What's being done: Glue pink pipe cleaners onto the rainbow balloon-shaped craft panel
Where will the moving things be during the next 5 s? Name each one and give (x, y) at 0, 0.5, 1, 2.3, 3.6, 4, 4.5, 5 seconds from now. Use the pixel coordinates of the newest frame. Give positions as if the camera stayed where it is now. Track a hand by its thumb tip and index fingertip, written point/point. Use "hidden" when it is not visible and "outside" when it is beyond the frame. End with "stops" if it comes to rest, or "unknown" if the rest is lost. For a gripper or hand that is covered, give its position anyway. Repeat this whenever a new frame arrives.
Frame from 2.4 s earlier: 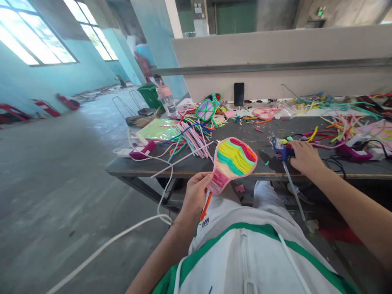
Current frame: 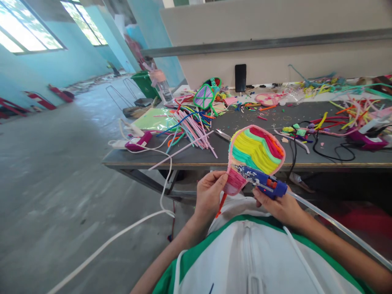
rainbow balloon-shaped pipe cleaner panel: (254, 155) (253, 155) (253, 154) (254, 155) (257, 158) (254, 157) (253, 159) (264, 172)
blue hot glue gun: (265, 182) (262, 186) (259, 189) (261, 188) (266, 184) (260, 190) (271, 187) (294, 180)
left hand: (227, 175)/(227, 174) (227, 174)/(226, 174) (226, 174)/(226, 173) (227, 175)/(228, 174) (230, 176)/(230, 176) (228, 175)/(228, 174) (229, 177)/(230, 177) (239, 192)/(246, 192)
right hand: (254, 190)/(259, 203) (252, 193)/(258, 203) (251, 196)/(260, 206) (252, 195)/(260, 205) (255, 191)/(260, 203) (253, 197)/(261, 207) (262, 196)/(270, 206) (289, 199)/(301, 209)

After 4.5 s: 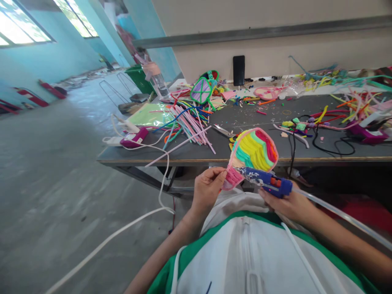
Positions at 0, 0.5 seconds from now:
rainbow balloon-shaped pipe cleaner panel: (252, 154) (263, 167)
blue hot glue gun: (269, 182) (294, 176)
left hand: (227, 173)/(228, 173) (237, 188)/(245, 188)
right hand: (260, 192)/(268, 202) (289, 195)/(301, 205)

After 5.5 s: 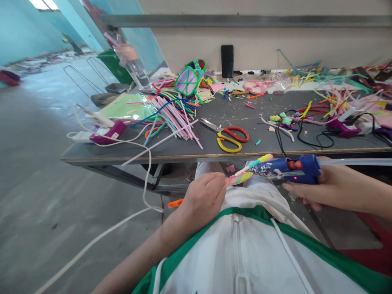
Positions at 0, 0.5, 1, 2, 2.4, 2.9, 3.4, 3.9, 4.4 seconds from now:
rainbow balloon-shaped pipe cleaner panel: (252, 167) (252, 167) (247, 160) (238, 142) (239, 125) (236, 88) (252, 86) (257, 98) (262, 100)
blue hot glue gun: (292, 170) (290, 170) (326, 148) (321, 130) (334, 122) (281, 129) (262, 130) (262, 136) (266, 138)
left hand: (226, 186)/(230, 187) (226, 185)/(230, 185) (218, 167)/(219, 168) (209, 152)/(209, 153) (209, 140)/(208, 141) (206, 119)/(208, 121) (218, 120)/(219, 122) (224, 129)/(224, 130) (226, 132)/(228, 132)
right hand: (282, 188)/(292, 195) (282, 188)/(288, 192) (302, 160)/(300, 163) (292, 132)/(296, 131) (297, 131)/(302, 128) (260, 129)/(265, 128) (234, 134)/(242, 118) (234, 140)/(241, 123) (238, 143)/(247, 126)

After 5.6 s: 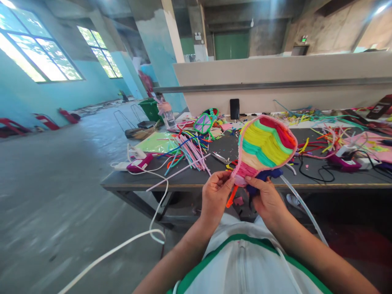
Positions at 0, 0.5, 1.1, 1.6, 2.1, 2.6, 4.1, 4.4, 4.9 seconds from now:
rainbow balloon-shaped pipe cleaner panel: (265, 147) (265, 148) (265, 149) (263, 150) (261, 150) (262, 151) (252, 158) (251, 158) (249, 160)
blue hot glue gun: (267, 175) (267, 175) (267, 177) (266, 178) (265, 178) (264, 179) (260, 182) stops
left hand: (236, 178)/(232, 175) (234, 178)/(233, 175) (235, 185)/(233, 177) (239, 186)/(233, 177) (233, 182)/(231, 178) (232, 180)/(232, 176) (233, 184)/(229, 184) stops
right hand: (246, 177)/(253, 164) (247, 176)/(254, 163) (247, 176)/(255, 165) (244, 178)/(254, 167) (245, 179)/(254, 169) (244, 179)/(253, 169) (241, 184)/(248, 173) stops

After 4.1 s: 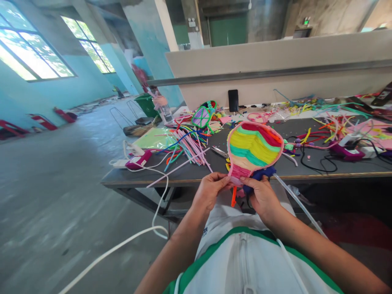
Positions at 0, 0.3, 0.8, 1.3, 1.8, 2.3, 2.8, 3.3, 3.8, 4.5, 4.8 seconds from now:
rainbow balloon-shaped pipe cleaner panel: (252, 150) (251, 151) (249, 153) (226, 151) (237, 154) (244, 155) (250, 157) (250, 157) (249, 157) (251, 157) (252, 157)
blue hot glue gun: (261, 175) (261, 175) (259, 175) (285, 167) (265, 188) (263, 188) (267, 187) (266, 188) (264, 189) (271, 188) (269, 187)
left hand: (233, 178)/(229, 178) (233, 178)/(231, 176) (232, 179)/(231, 179) (218, 180)/(216, 178) (221, 187)/(222, 185) (224, 190)/(226, 187) (228, 192)/(229, 191) stops
right hand: (241, 178)/(248, 167) (241, 178)/(249, 167) (240, 177)/(247, 168) (266, 178)/(268, 172) (249, 201)/(251, 200) (249, 200)/(252, 204) (251, 198)/(256, 202) (251, 202)/(257, 207) (250, 202)/(257, 212) (254, 203)/(257, 204) (254, 200)/(259, 207)

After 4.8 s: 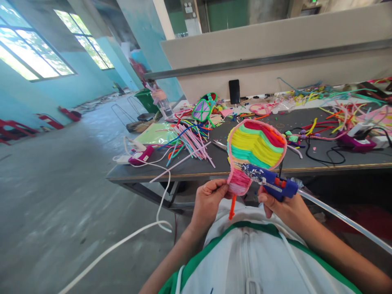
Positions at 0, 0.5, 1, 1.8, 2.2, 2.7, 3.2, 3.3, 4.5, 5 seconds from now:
rainbow balloon-shaped pipe cleaner panel: (254, 149) (256, 151) (253, 150) (251, 149) (251, 148) (251, 147) (252, 147) (251, 147) (228, 138) (232, 138)
blue hot glue gun: (272, 180) (271, 179) (268, 183) (263, 189) (268, 188) (269, 187) (267, 186) (266, 187) (260, 182) (256, 181)
left hand: (229, 186)/(231, 184) (230, 187)/(231, 185) (228, 186)/(230, 184) (227, 185)/(228, 183) (226, 185)/(227, 182) (227, 185)/(228, 182) (228, 185)/(229, 183) (228, 185)/(229, 183) (223, 177)/(221, 174) (225, 179)/(224, 175)
right hand: (257, 193)/(262, 200) (256, 191)/(264, 202) (254, 194)/(262, 207) (252, 201)/(260, 211) (253, 202)/(255, 199) (251, 199)/(259, 199) (251, 198)/(259, 203) (251, 198)/(259, 204) (244, 192)/(252, 197) (241, 193)/(249, 199)

